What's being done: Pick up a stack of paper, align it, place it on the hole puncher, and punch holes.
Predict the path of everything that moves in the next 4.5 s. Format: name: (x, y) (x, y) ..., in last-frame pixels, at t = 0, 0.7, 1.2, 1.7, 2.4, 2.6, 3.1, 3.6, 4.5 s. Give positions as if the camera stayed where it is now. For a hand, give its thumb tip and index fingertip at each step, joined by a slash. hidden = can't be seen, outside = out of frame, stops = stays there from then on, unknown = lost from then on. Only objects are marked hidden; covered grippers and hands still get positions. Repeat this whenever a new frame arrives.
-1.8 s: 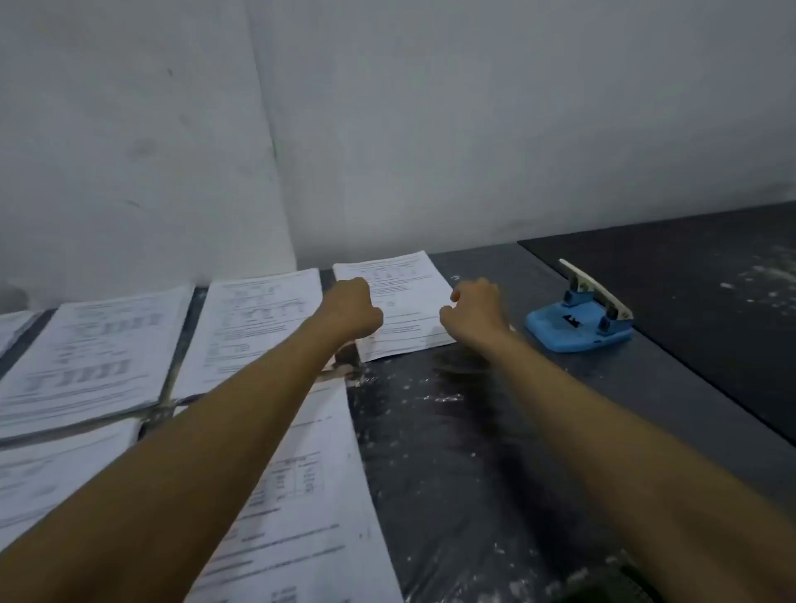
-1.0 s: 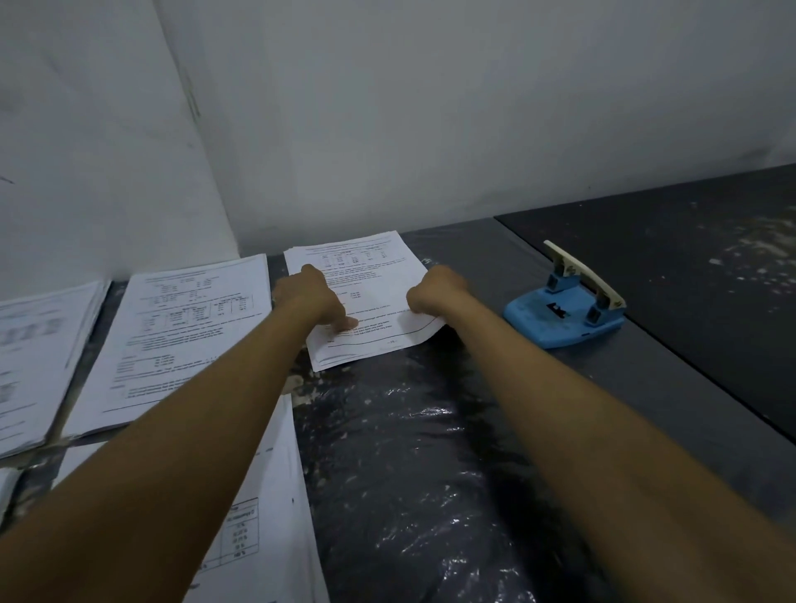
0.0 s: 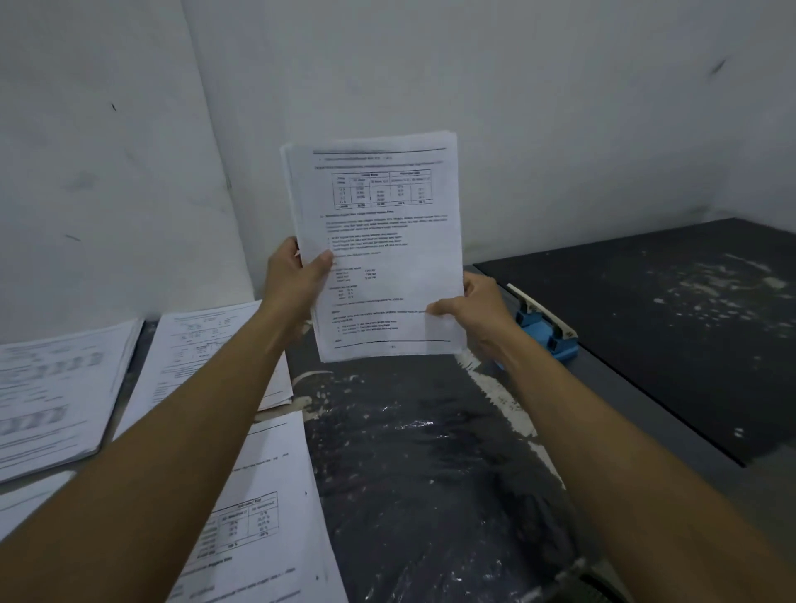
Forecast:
stack of printed paper: (377, 247) (394, 292) (394, 282) (389, 297) (391, 298) (389, 294) (385, 277) (414, 311) (471, 357)
left hand: (328, 248)/(320, 238) (345, 245)/(332, 234) (347, 242)/(341, 231) (356, 270)/(343, 256) (366, 282)/(353, 269) (364, 280)/(348, 267) (360, 259)/(345, 248) (383, 292)/(374, 282) (438, 346)/(433, 335)
right hand: (424, 310)/(433, 290) (441, 287)/(446, 268) (451, 281)/(441, 276) (435, 293)/(440, 268) (448, 304)/(446, 274) (443, 299)/(443, 276) (447, 273)/(442, 269) (469, 288)/(468, 290) (523, 282)/(510, 282)

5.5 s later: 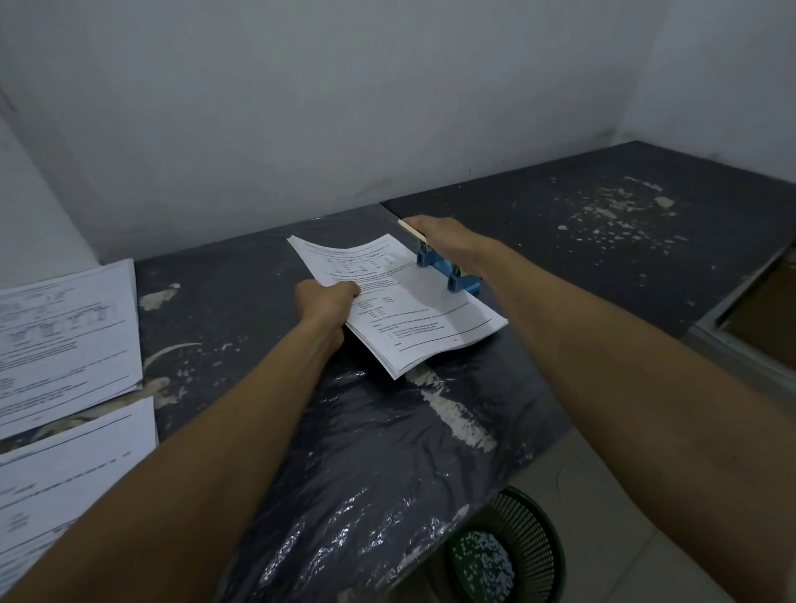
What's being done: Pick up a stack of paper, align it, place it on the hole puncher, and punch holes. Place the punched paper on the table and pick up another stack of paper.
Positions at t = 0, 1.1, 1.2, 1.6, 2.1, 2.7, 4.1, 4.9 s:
stack of printed paper: (396, 296) (393, 300) (392, 301) (388, 301) (384, 305) (392, 301) (237, 290) (234, 287)
blue hole puncher: (445, 267) (440, 273) (441, 276) (428, 273) (448, 272) (444, 270) (428, 276) (428, 276)
left hand: (359, 290)/(351, 280) (359, 295)/(354, 284) (359, 295)/(353, 283) (359, 295)/(354, 282) (358, 296)/(354, 282) (359, 296)/(350, 286) (175, 280)/(178, 276) (72, 324)/(58, 296)
right hand: (417, 238)/(402, 228) (410, 234)/(408, 248) (408, 233)/(404, 249) (406, 237)/(401, 250) (400, 263)/(401, 246) (393, 220)/(405, 230) (298, 271)/(297, 268) (199, 302)/(208, 293)

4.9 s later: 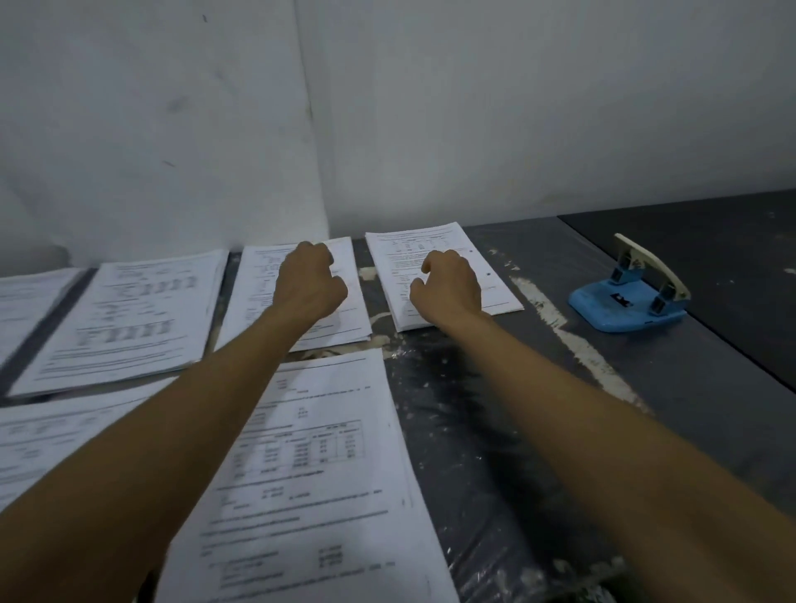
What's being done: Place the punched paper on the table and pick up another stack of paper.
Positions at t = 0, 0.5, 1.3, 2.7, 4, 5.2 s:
stack of printed paper: (298, 466) (298, 466) (317, 477) (272, 284) (269, 341) (256, 348)
left hand: (337, 279)/(329, 257) (260, 409)/(253, 386) (256, 451)/(233, 423) (126, 266)/(119, 264) (197, 356)/(170, 317) (201, 344)/(166, 304)
right hand: (422, 280)/(428, 274) (368, 384)/(374, 390) (345, 436)/(370, 397) (349, 283)/(365, 247) (341, 327)/(370, 299) (312, 313)/(334, 276)

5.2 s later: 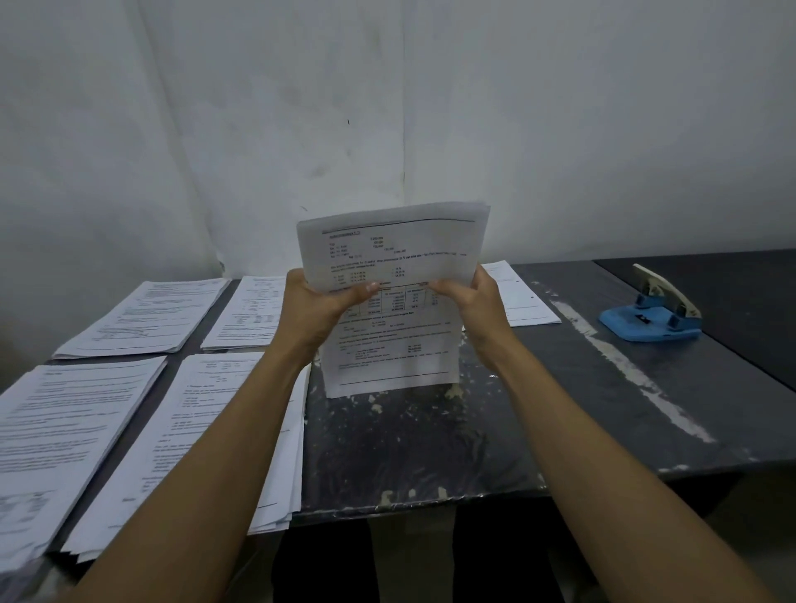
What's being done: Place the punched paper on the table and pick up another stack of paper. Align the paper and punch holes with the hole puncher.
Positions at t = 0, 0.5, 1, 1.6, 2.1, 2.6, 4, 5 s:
stack of printed paper: (392, 301) (391, 303) (389, 304) (402, 290) (482, 273) (549, 278) (623, 322) (614, 325)
blue hole puncher: (650, 313) (650, 313) (650, 313) (650, 313) (650, 313) (650, 313) (670, 308) (669, 309)
left hand: (379, 283)/(364, 262) (370, 264)/(358, 245) (376, 278)/(358, 258) (384, 272)/(366, 255) (447, 256)/(441, 249) (518, 264)/(510, 259) (584, 310)/(577, 302) (586, 315)/(584, 306)
right hand: (428, 280)/(437, 265) (451, 248)/(450, 188) (441, 305)/(433, 292) (454, 283)/(455, 276) (530, 253)/(526, 250) (606, 277)/(611, 282) (650, 263)/(644, 281) (641, 286)/(635, 274)

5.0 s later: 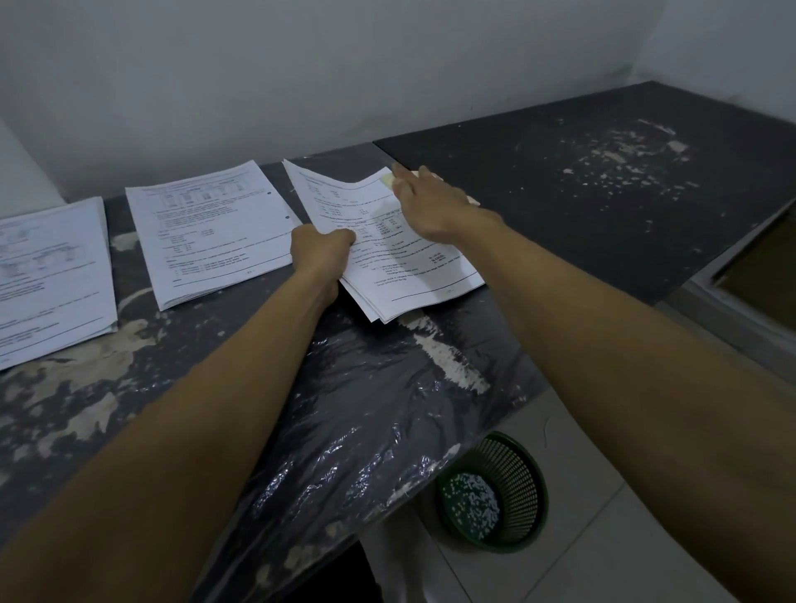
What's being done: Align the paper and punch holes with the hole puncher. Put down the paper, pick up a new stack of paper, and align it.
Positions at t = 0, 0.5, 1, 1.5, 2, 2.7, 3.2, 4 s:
stack of printed paper: (386, 244) (373, 245) (388, 242) (357, 237) (237, 303) (37, 536) (40, 531) (57, 538)
blue hole puncher: (442, 208) (441, 210) (437, 208) (430, 220) stops
left hand: (350, 237)/(343, 226) (351, 235)/(347, 222) (351, 231)/(345, 219) (310, 224)/(305, 208) (151, 295)/(139, 278) outside outside outside
right hand: (405, 183)/(402, 164) (390, 214)/(394, 183) (402, 148)/(395, 164) (415, 161)/(399, 176) (297, 260)/(303, 272) (111, 483)/(124, 464) (117, 472)/(127, 468) (61, 320)/(59, 315)

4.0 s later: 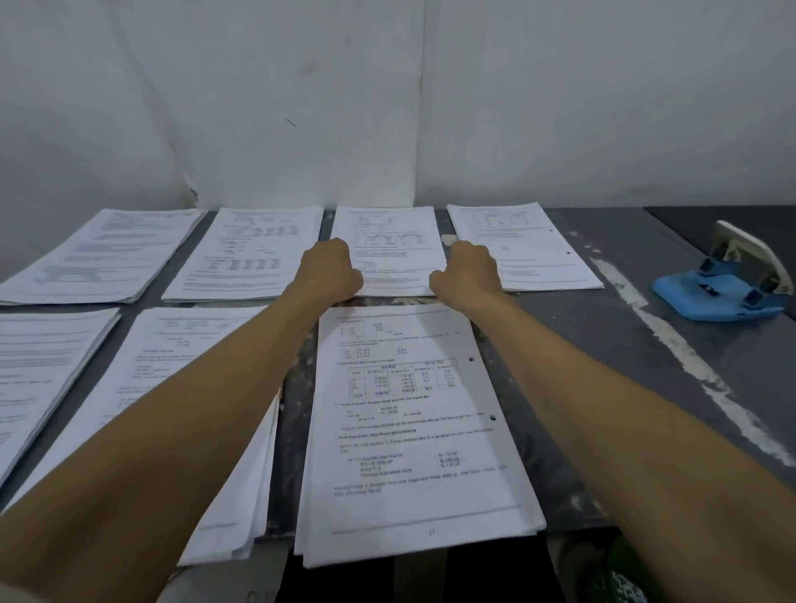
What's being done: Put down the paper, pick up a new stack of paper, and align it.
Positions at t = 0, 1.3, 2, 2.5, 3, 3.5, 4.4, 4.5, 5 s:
stack of printed paper: (388, 249) (383, 233) (383, 144) (384, 172) (387, 181) (389, 185) (384, 182) (385, 182) (386, 192)
left hand: (351, 272)/(345, 269) (366, 281)/(337, 258) (340, 147)/(326, 132) (335, 148)/(327, 134) (340, 137)/(330, 123) (338, 154)/(328, 145) (339, 161)/(328, 153) (340, 163)/(330, 154) (341, 153)/(326, 131)
right hand: (444, 278)/(446, 274) (406, 235)/(415, 218) (425, 202)/(437, 178) (420, 184)/(431, 165) (426, 173)/(434, 154) (427, 197)/(433, 175) (434, 194)/(436, 174) (434, 192)/(435, 175) (438, 174)/(442, 149)

